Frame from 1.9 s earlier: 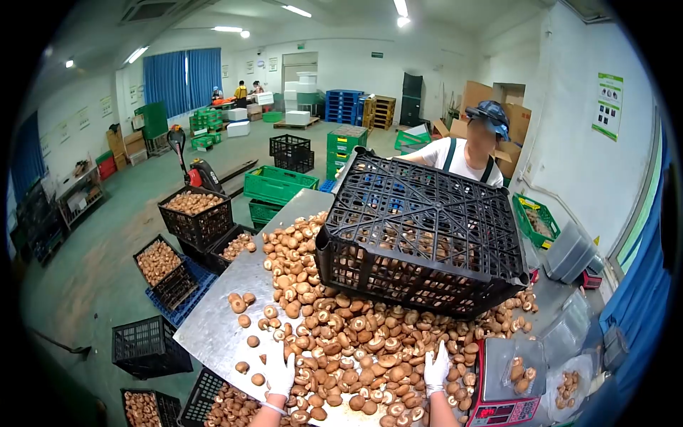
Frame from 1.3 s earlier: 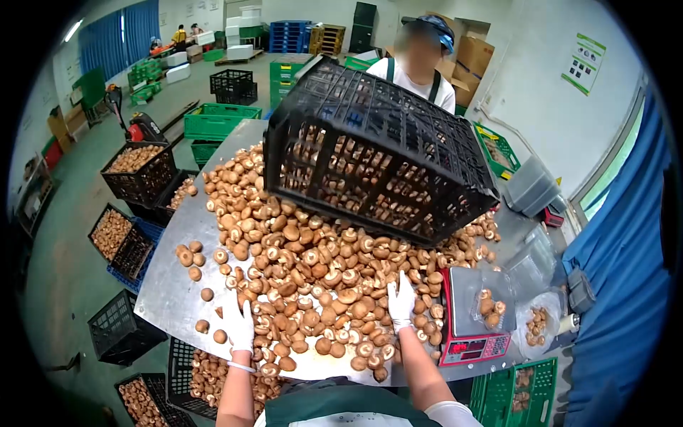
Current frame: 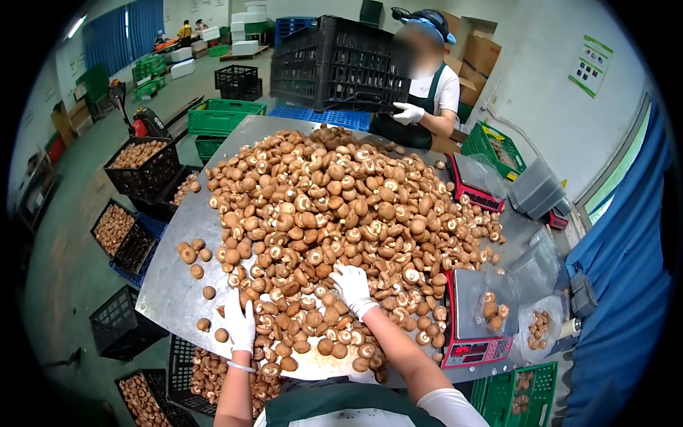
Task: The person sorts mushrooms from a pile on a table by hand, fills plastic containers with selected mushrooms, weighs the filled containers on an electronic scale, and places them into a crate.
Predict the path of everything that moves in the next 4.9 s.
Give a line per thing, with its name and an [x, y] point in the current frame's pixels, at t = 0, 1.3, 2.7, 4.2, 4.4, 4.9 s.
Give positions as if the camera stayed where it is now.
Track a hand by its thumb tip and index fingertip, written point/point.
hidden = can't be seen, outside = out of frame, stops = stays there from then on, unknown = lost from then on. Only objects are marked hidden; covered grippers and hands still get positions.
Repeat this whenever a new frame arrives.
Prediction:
handful of brown mushrooms: hidden hidden [328, 297] hidden hidden [287, 282]
left hand: [250, 304]/[235, 291] [250, 276]/[255, 262] [299, 264]/[292, 248] [235, 219]/[223, 214] [237, 221]/[227, 215] [208, 275]/[217, 259]
right hand: [334, 286]/[332, 273] [308, 275]/[305, 260] [322, 279]/[318, 272] [283, 314]/[273, 316] [279, 303]/[271, 305] [280, 260]/[266, 266]

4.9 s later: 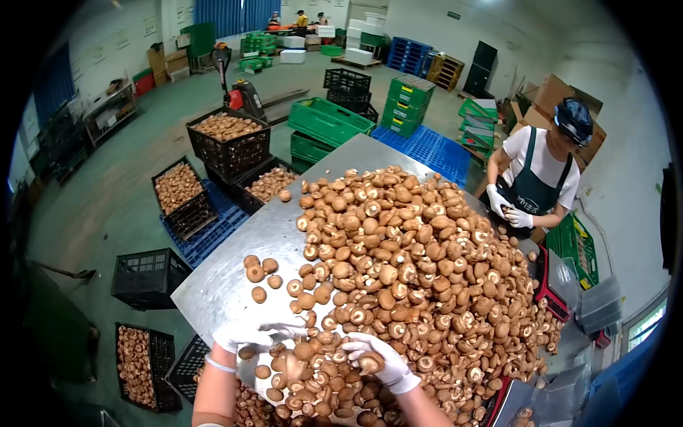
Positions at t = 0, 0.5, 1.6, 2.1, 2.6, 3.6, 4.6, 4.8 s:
handful of brown mushrooms: [368, 362] [369, 399] [332, 405] [397, 378] [405, 370] hidden hidden hidden
brown mushroom with pale underside: hidden hidden hidden [326, 298] [344, 322] hidden hidden hidden
left hand: [283, 332]/[297, 310] [279, 270]/[266, 255] [293, 403]/[305, 406] [320, 315]/[317, 295] [346, 339]/[337, 303] outside outside outside
right hand: [372, 338]/[350, 335] [368, 376]/[348, 379] [335, 405]/[326, 393] [415, 363]/[397, 347] [422, 356]/[404, 341] outside/[413, 421] [482, 396]/[500, 375] [464, 374]/[471, 359]

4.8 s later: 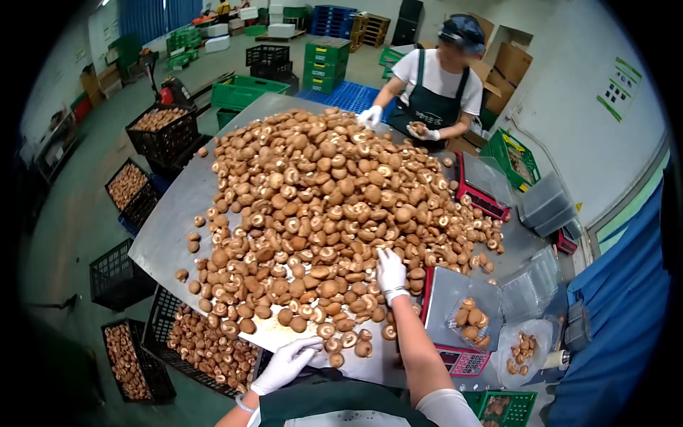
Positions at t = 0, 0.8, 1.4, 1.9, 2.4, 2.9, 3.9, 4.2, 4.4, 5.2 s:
large mushroom with white underside: hidden hidden hidden hidden [268, 288] [228, 286] hidden hidden hidden hidden
left hand: [313, 352]/[318, 342] [194, 309]/[207, 306] [238, 301]/[236, 290] [230, 308]/[232, 296] [262, 304]/[258, 274] [221, 291]/[222, 276] [230, 300]/[229, 284] [214, 325]/[212, 319] [196, 328]/[194, 324] [204, 328]/[197, 318]
right hand: [377, 266]/[380, 250] [291, 304]/[289, 283] [307, 286]/[306, 280] [300, 280]/[305, 275] [285, 285]/[278, 277] [317, 295]/[289, 292] [276, 321]/[276, 306] [241, 340]/[235, 311] [230, 338]/[217, 312] [243, 316]/[234, 294]

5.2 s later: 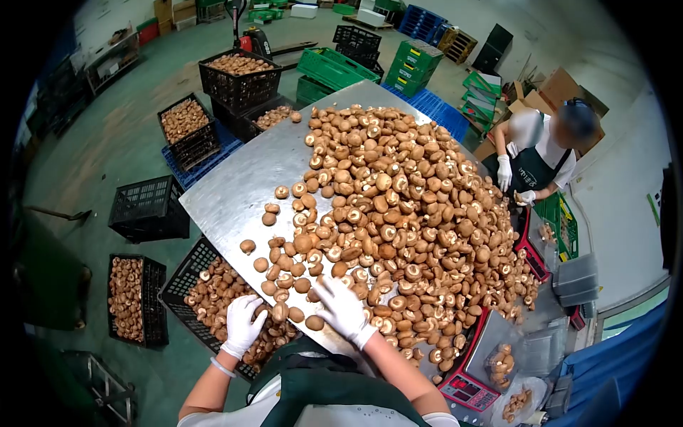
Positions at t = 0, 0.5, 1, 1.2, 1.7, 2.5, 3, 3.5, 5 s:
left hand: [266, 314]/[261, 302] [277, 282]/[273, 268] [360, 248]/[364, 230] [420, 238]/[425, 215] [454, 243]/[459, 216] [423, 244]/[426, 226] [341, 238]/[340, 224] [313, 291]/[315, 266] [353, 260]/[357, 254]
right hand: [317, 313]/[316, 289] [306, 328]/[302, 310] [479, 290]/[479, 282] [495, 265]/[500, 259] [483, 256]/[488, 251] [441, 254]/[453, 245] [375, 257]/[397, 240] [436, 334]/[462, 319] [417, 280]/[404, 277]

